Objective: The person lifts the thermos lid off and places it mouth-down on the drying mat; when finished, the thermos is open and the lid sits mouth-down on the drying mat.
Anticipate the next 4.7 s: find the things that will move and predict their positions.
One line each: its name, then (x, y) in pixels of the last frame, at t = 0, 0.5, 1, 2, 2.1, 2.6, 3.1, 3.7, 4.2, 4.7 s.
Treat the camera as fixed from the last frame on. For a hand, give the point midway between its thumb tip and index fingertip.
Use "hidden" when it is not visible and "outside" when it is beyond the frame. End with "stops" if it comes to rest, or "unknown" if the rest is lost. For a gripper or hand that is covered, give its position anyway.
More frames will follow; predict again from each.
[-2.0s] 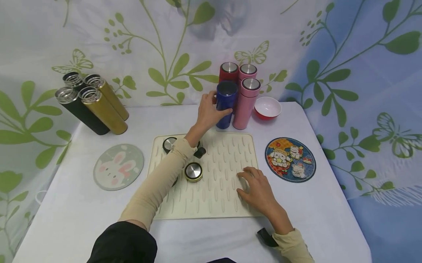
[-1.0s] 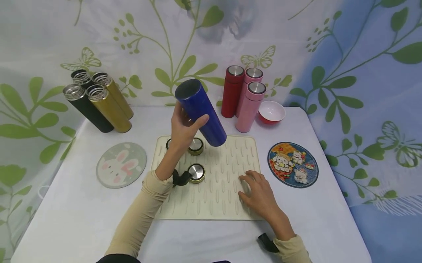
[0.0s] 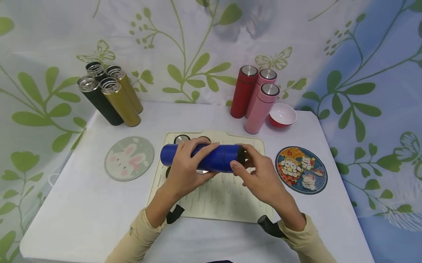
blue thermos body: (190, 156) (186, 164) (184, 166) (183, 176) (183, 175) (182, 168) (183, 170) (180, 170) (181, 170) (174, 167)
blue thermos lid: (231, 158) (229, 166) (228, 169) (222, 182) (224, 178) (227, 172) (224, 171) (222, 170) (222, 166) (228, 160)
left hand: (222, 160) (218, 167) (216, 171) (211, 182) (213, 180) (215, 172) (212, 171) (209, 171) (209, 170) (195, 166)
right hand: (236, 155) (226, 163) (224, 168) (216, 188) (218, 185) (224, 167) (219, 172) (219, 172) (219, 159) (222, 163)

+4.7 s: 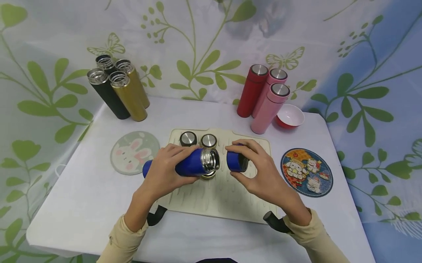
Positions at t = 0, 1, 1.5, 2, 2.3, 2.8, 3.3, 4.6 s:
blue thermos body: (181, 164) (159, 151) (151, 137) (147, 114) (151, 99) (151, 88) stops
blue thermos lid: (237, 160) (230, 146) stops
left hand: (202, 164) (170, 147) (160, 134) (151, 108) (151, 91) (149, 80) (149, 80) (191, 99)
right hand: (231, 162) (229, 145) (229, 143) (243, 154) (253, 171) (254, 182) (252, 187) (252, 187)

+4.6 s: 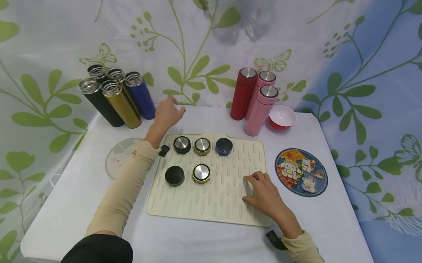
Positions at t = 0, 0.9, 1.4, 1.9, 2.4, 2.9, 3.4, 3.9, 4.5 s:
red thermos body: (241, 99) (242, 100) (239, 102) (224, 99) (208, 118) (186, 147) (175, 165) (170, 179) (170, 192)
red thermos lid: (247, 75) (247, 75) (243, 79) (217, 73) (210, 88) (226, 148) (221, 166) (214, 178) (210, 188)
left hand: (182, 104) (244, 88) (245, 91) (228, 87) (217, 106) (213, 147) (203, 166) (196, 179) (197, 193)
right hand: (246, 189) (248, 189) (249, 189) (248, 189) (247, 182) (244, 159) (218, 164) (208, 179) (207, 188)

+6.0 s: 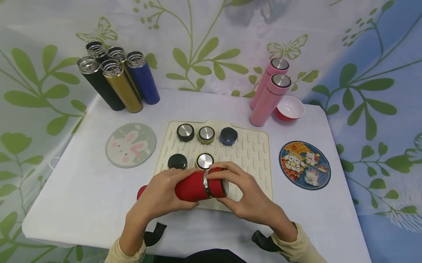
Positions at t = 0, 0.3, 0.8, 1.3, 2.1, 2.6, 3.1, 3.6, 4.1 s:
red thermos body: (175, 189) (173, 181) (137, 151) (129, 130) (139, 101) (143, 93) stops
red thermos lid: (217, 183) (229, 174) (231, 167) stops
left hand: (202, 189) (186, 182) (148, 148) (132, 124) (137, 90) (138, 82) (139, 80) (140, 87) (183, 102)
right hand: (214, 189) (226, 179) (230, 168) (228, 167) (246, 170) (248, 170) (247, 170) (249, 172) (249, 173)

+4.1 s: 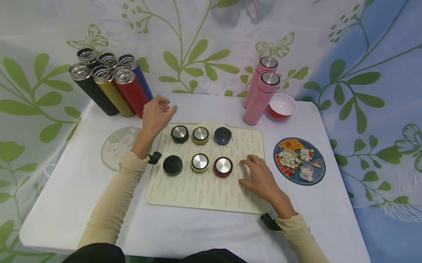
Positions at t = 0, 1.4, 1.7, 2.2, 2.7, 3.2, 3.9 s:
pink thermos body: (258, 105) (258, 109) (254, 111) (248, 104) (206, 137) (194, 158) (181, 173)
pink thermos lid: (269, 82) (269, 82) (261, 91) (262, 78) (250, 140) (238, 163) (225, 176)
left hand: (175, 104) (264, 99) (258, 101) (256, 95) (231, 139) (219, 160) (207, 175)
right hand: (243, 172) (246, 175) (246, 176) (250, 170) (256, 158) (234, 163) (222, 177)

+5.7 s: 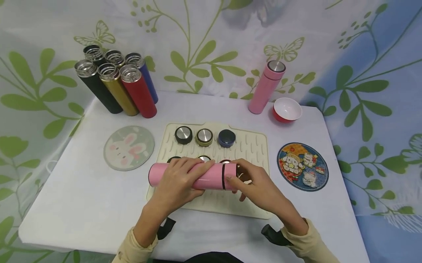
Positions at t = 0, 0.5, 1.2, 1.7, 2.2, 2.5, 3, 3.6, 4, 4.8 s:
pink thermos body: (186, 175) (189, 180) (196, 183) (197, 185) (200, 190) (193, 173) (170, 161) (146, 150) (135, 147) (141, 141)
pink thermos lid: (231, 176) (231, 174) (233, 173) (235, 175) (238, 177) (255, 154) (249, 145) (248, 138) stops
left hand: (211, 176) (211, 179) (213, 182) (214, 185) (211, 190) (199, 178) (175, 168) (151, 154) (143, 148) (147, 141)
right hand: (227, 172) (230, 179) (240, 181) (242, 183) (251, 182) (260, 160) (251, 144) (250, 137) (249, 137) (254, 143)

